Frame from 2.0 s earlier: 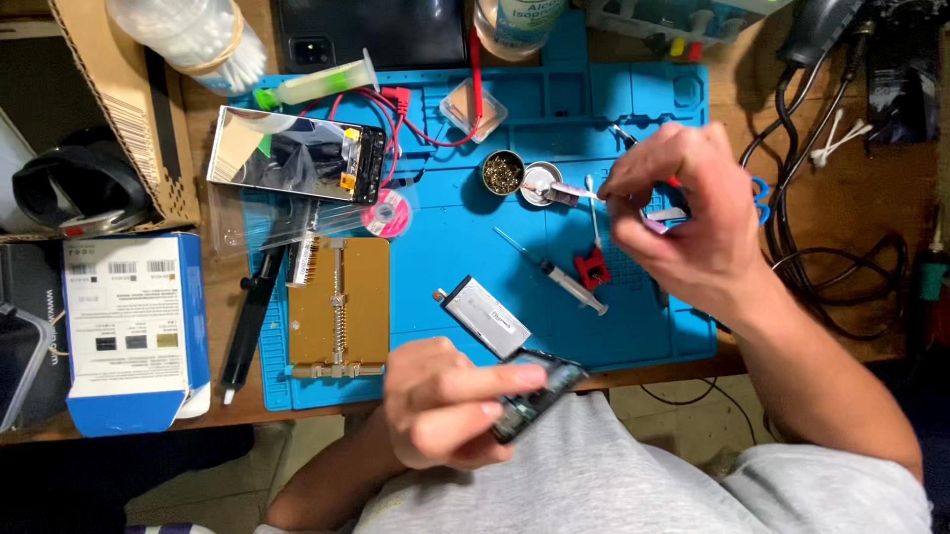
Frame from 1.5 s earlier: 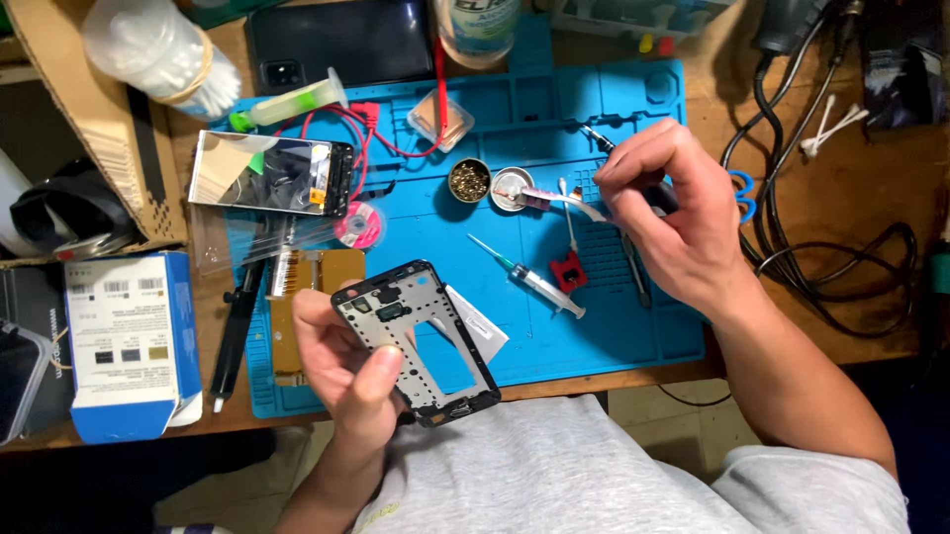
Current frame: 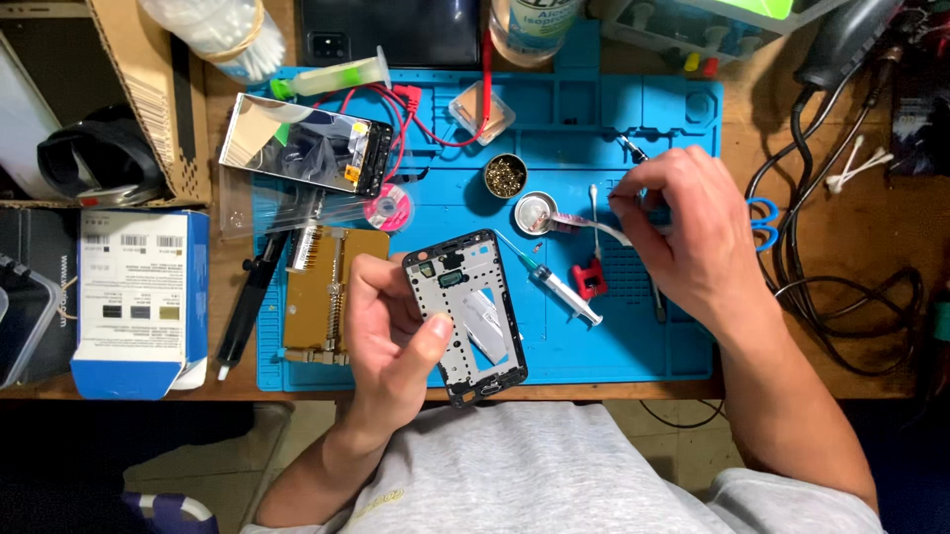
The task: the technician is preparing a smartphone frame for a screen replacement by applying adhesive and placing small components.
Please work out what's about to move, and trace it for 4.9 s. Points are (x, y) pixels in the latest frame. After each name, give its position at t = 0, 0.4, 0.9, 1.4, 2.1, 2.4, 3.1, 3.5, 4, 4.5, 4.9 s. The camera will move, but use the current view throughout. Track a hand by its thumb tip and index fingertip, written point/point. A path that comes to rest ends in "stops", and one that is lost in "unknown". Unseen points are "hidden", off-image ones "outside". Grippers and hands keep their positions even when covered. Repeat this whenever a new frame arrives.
smartphone mid-frame with circuit board: (465, 317) (467, 314) (478, 318) (482, 312) (495, 326) (496, 328) (504, 325) (501, 324) (484, 322) stops
left hand: (441, 318)/(406, 304) (448, 327)/(412, 308) (468, 341)/(433, 325) (475, 340)/(440, 323) (483, 346)/(451, 323) (480, 340)/(448, 316) (492, 340)/(464, 318) (488, 336)/(459, 315) (470, 330)/(436, 310) (468, 327)/(432, 311) (466, 323)/(440, 290)
right hand: (620, 194)/(628, 192) (573, 254)/(583, 258) (477, 313)/(483, 315) (484, 313)/(512, 227) (494, 316)/(506, 283) (498, 311)/(493, 264) (501, 309)/(502, 277) (502, 306)/(499, 268) (482, 303)/(493, 282) (528, 277)/(545, 280) (549, 231)/(544, 232)

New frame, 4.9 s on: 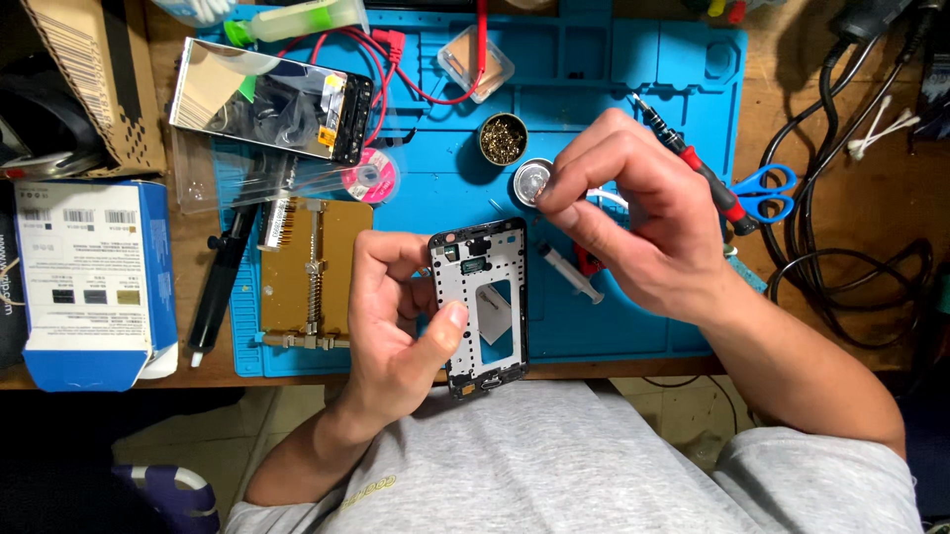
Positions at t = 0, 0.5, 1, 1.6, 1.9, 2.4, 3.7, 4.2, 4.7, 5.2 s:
smartphone mid-frame with circuit board: (481, 307) (489, 307) (491, 304) (500, 304) (503, 301) (502, 299) (476, 298) (479, 304) (479, 312) (485, 306)
tiny black and orange component: (539, 205) (526, 240) hidden hidden hidden hidden (504, 264) (496, 259) (487, 265) (488, 256)
left hand: (459, 306)/(429, 269) (471, 309)/(436, 270) (482, 314)/(454, 272) (495, 316)/(470, 272) (497, 313)/(476, 271) (495, 316)/(473, 268) (457, 305)/(398, 219) (464, 311)/(409, 207) (459, 305)/(416, 214) (462, 317)/(438, 231)
right hand: (554, 204)/(548, 204) (536, 238)/(538, 230) (504, 264)/(518, 257) (512, 262)/(524, 263) (514, 265)/(523, 261) (512, 258)/(530, 245) (515, 260)/(522, 257) (508, 256)/(539, 222) (493, 269)/(526, 240) (500, 261)/(527, 235)

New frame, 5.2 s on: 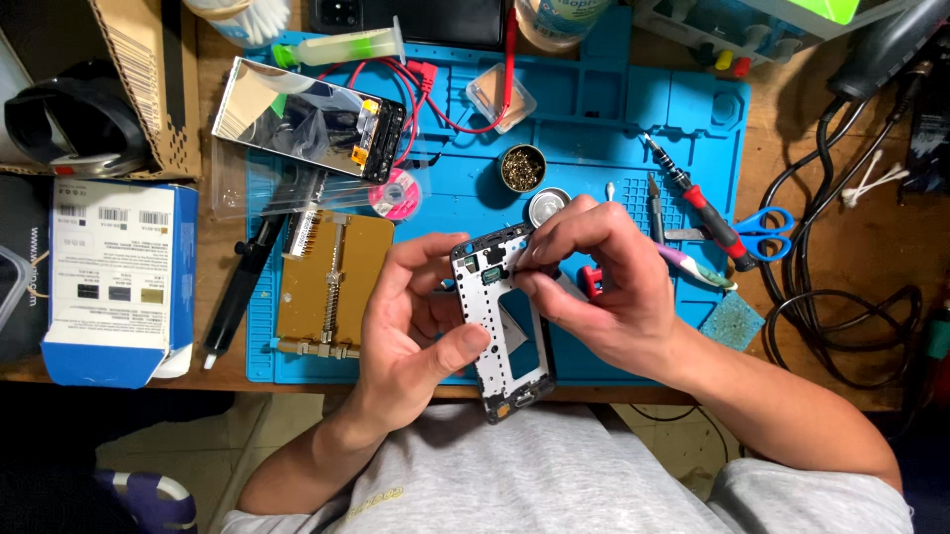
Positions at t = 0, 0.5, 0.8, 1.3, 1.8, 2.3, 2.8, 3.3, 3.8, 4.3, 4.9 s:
smartphone mid-frame with circuit board: (503, 322) (521, 307) (524, 304) (526, 307) (554, 335) (570, 362) (548, 356) (544, 353) (536, 362) (539, 375) (541, 363)
tiny black and orange component: (511, 274) (527, 267) (538, 261) (533, 265) (537, 286) (529, 326) (516, 358) (512, 356) (506, 368) stops
left hand: (483, 331)/(460, 248) (503, 328)/(463, 252) (501, 324)/(459, 249) (504, 332)/(465, 256) (492, 330)/(465, 280) (498, 352)/(497, 349) (489, 358)/(493, 357) (487, 354)/(489, 363) (472, 375)/(466, 375) (485, 387)/(477, 389) (480, 379)/(467, 373)
right hand: (520, 280)/(549, 257) (535, 272)/(575, 254) (541, 265)/(577, 258) (543, 270)/(575, 257) (537, 286)/(563, 262) (544, 322)/(537, 312) (544, 349)/(530, 347) (543, 353)/(532, 360) (543, 370)/(515, 377) (548, 404)/(522, 378) (548, 411)/(531, 375)

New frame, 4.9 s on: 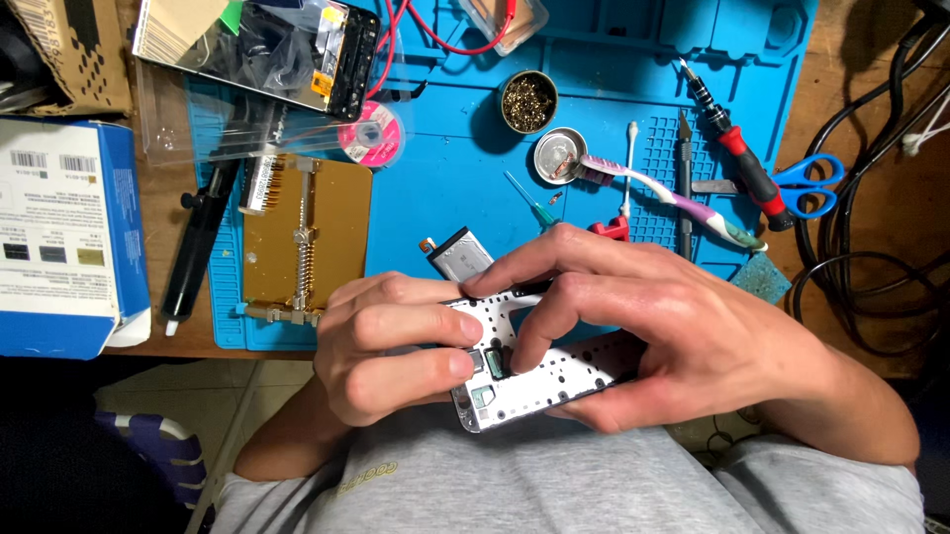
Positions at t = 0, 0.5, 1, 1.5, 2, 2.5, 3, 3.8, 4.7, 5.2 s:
smartphone mid-frame with circuit board: (543, 352) (544, 352) (545, 351) (542, 352) (544, 348) (541, 339) (544, 337) (546, 335) (517, 331) (509, 319)
left hand: (470, 365)/(455, 361) (479, 357)/(487, 352) (483, 365)/(500, 349) (485, 375)/(489, 346) (489, 375)/(497, 350) (498, 353)/(492, 343) (501, 358)/(495, 342) (488, 338)/(496, 342) (487, 350)/(447, 307) (421, 336)/(389, 275)
right hand: (549, 411)/(530, 367) (555, 412)/(519, 371) (558, 390)/(522, 376) (561, 389)/(513, 354) (569, 396)/(535, 342) (567, 394)/(531, 338) (566, 401)/(518, 340) (561, 396)/(535, 351) (548, 353)/(531, 335) (529, 295)/(544, 299)

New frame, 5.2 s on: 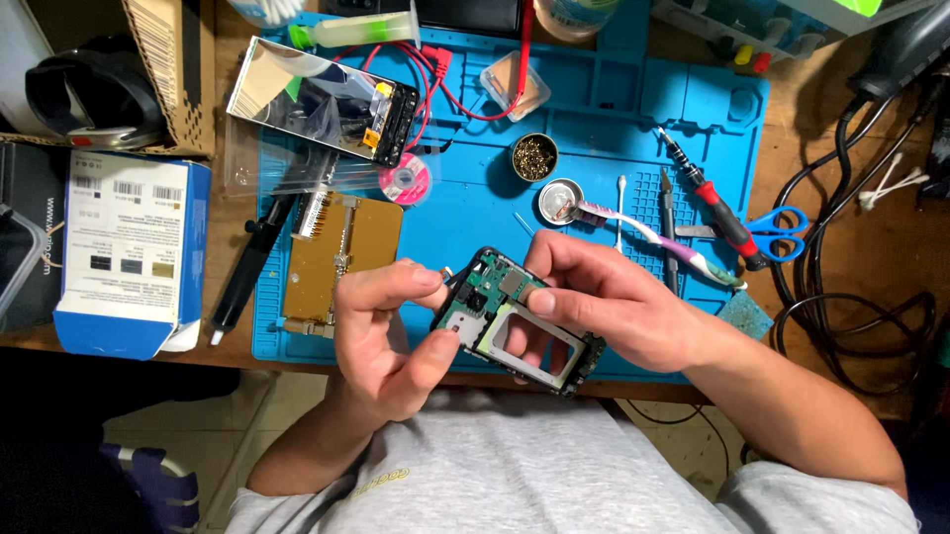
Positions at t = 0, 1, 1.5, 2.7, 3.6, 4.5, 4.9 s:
smartphone mid-frame with circuit board: (518, 322) (554, 250) (542, 241) (499, 291) (397, 260) (392, 275) (399, 281)
flat silver phone battery: (481, 304) (481, 304) (481, 304) (481, 304) (503, 294) (520, 270) (517, 268)
tiny black and orange component: hidden hidden (514, 224) (487, 242) (376, 225) (378, 241) (382, 248)
left hand: (443, 336)/(419, 283) (511, 344)/(492, 256) (502, 274)/(466, 270) (418, 246)/(518, 196) (292, 221)/(395, 160) (302, 233)/(408, 172) (312, 258)/(405, 174)
right hand: (535, 299)/(548, 308) (586, 325)/(569, 259) (529, 331)/(588, 237) (544, 288)/(549, 296) (479, 326)/(485, 261) (528, 270)/(512, 239) (522, 285)/(515, 246)

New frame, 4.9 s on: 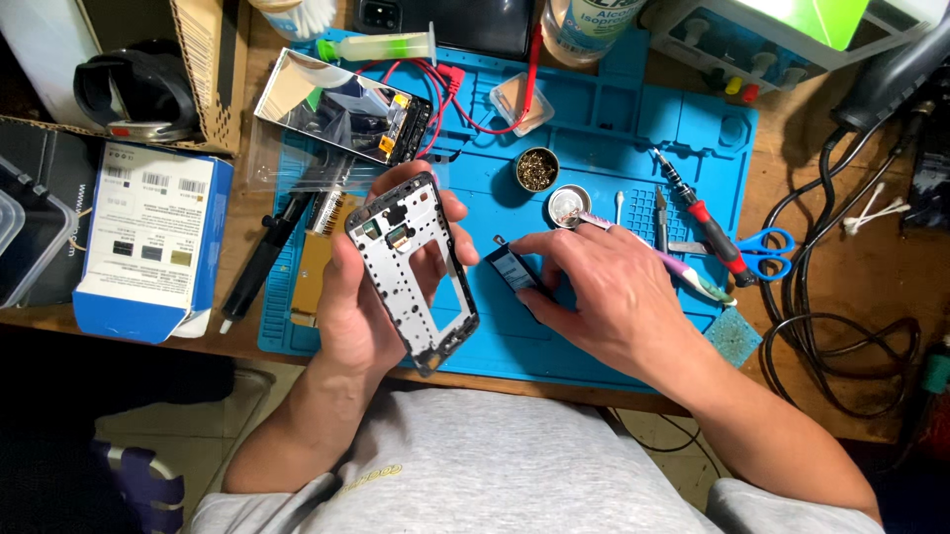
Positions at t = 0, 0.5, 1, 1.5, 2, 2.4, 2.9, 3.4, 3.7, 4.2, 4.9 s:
smartphone mid-frame with circuit board: (413, 271) (439, 288) (461, 303) (527, 293) (518, 300) (529, 283) (518, 272) (579, 215) (580, 246) (556, 236) (547, 249)
tiny black and orange component: (399, 240) (430, 266) (447, 285) hidden hidden hidden hidden hidden hidden hidden hidden
left hand: (338, 243)/(423, 176) (398, 297)/(434, 191) (426, 315)/(439, 213) (457, 244)/(457, 212) (446, 249)/(432, 219) (522, 298)/(515, 252) (505, 274)/(495, 241) (535, 314)/(518, 262) (521, 313)/(514, 266) (516, 298)/(532, 279) (524, 298)/(492, 291)
right hand: (524, 289)/(520, 252) (520, 288)/(522, 245) (521, 389)/(498, 270) (544, 316)/(503, 299) (560, 287)/(512, 309) (564, 275)/(518, 302) (559, 283)/(555, 294) (581, 280)/(580, 241) (596, 290)/(580, 284) (609, 252)/(595, 265) (650, 240)/(626, 208)

